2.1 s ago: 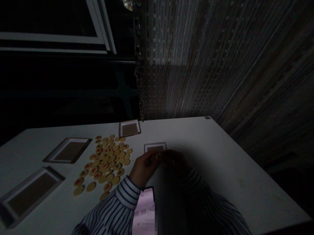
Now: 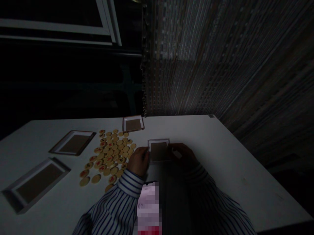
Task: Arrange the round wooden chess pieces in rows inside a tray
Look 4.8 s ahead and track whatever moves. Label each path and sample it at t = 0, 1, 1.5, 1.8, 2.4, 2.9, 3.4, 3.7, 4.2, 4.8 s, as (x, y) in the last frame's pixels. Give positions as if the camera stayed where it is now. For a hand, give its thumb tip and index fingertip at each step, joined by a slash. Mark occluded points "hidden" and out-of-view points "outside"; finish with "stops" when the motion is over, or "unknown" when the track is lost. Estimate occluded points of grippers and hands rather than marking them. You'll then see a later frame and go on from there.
right hand: (171, 152)/(168, 148) (171, 155)/(168, 153) (169, 155)/(170, 154) (169, 156)/(170, 155) (167, 156)/(171, 155) (168, 155)/(170, 154) (168, 155)/(170, 155) (168, 155)/(171, 156) (168, 155)/(170, 156) (166, 156)/(167, 157)

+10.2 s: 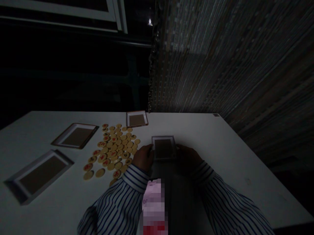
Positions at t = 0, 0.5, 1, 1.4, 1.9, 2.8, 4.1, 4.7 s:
round wooden chess piece: hidden hidden hidden hidden hidden (126, 155) (124, 152) (120, 148)
left hand: (153, 151)/(153, 145) (152, 151)/(153, 145) (150, 148)/(149, 142) (130, 142)/(128, 137) (118, 147)/(118, 145) (126, 159)/(126, 151) (124, 155)/(124, 148) (122, 152)/(120, 144)
right hand: (175, 152)/(172, 147) (175, 151)/(172, 146) (181, 148)/(179, 141) (181, 145)/(177, 141) (173, 143)/(170, 143) (137, 147)/(139, 148) (135, 154)/(134, 152) (136, 148)/(136, 147)

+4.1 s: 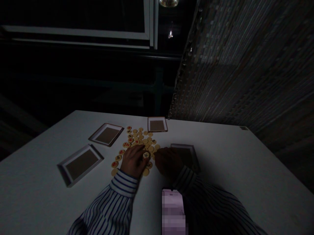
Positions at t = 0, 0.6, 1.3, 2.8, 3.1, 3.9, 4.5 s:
round wooden chess piece: (146, 155) (144, 151) (155, 151) (168, 152) (171, 153) (173, 152) (174, 151)
left hand: (146, 158)/(146, 151) (146, 155)/(144, 147) (159, 154)/(154, 150) (173, 152)/(167, 152) (172, 152)/(169, 153) (172, 153)/(173, 151) (174, 153)/(172, 149)
right hand: (157, 159)/(155, 157) (160, 154)/(159, 153) (174, 148)/(171, 144) (181, 150)/(178, 146) (179, 152)/(176, 148) (178, 153)/(175, 152) (179, 149)/(174, 144)

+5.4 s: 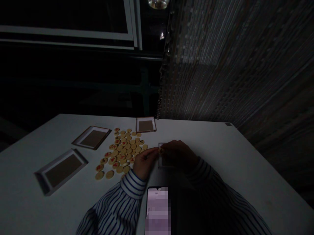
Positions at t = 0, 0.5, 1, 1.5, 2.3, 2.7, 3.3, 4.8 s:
round wooden chess piece: (161, 151) (171, 148) hidden hidden hidden hidden hidden hidden
left hand: (158, 152)/(159, 149) (158, 155)/(160, 151) (158, 157)/(161, 152) (158, 158)/(161, 153) stops
right hand: (162, 154)/(162, 151) (172, 151)/(170, 146) (177, 153)/(175, 149) (178, 157)/(177, 156) (175, 163)/(176, 163) stops

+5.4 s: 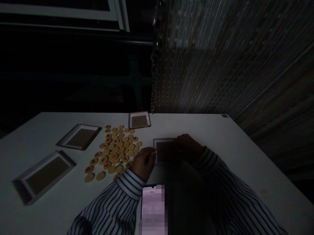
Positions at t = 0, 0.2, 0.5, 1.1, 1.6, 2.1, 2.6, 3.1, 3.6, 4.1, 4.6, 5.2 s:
left hand: (153, 155)/(156, 150) (152, 154)/(155, 150) (151, 154)/(154, 150) (151, 152)/(153, 149) (142, 149)/(143, 145) (118, 151)/(119, 146) (109, 157)/(109, 152) (120, 162)/(119, 158) (128, 166)/(125, 161) (131, 168)/(125, 162) (131, 167)/(126, 163) (130, 165)/(126, 161)
right hand: (173, 150)/(174, 151) (174, 147)/(173, 147) (175, 147)/(175, 148) (175, 147)/(174, 147) (176, 138)/(174, 137) (173, 138)/(170, 136) (161, 141)/(159, 139) (141, 147)/(141, 147) (136, 153)/(137, 153) (136, 155)/(138, 156) stops

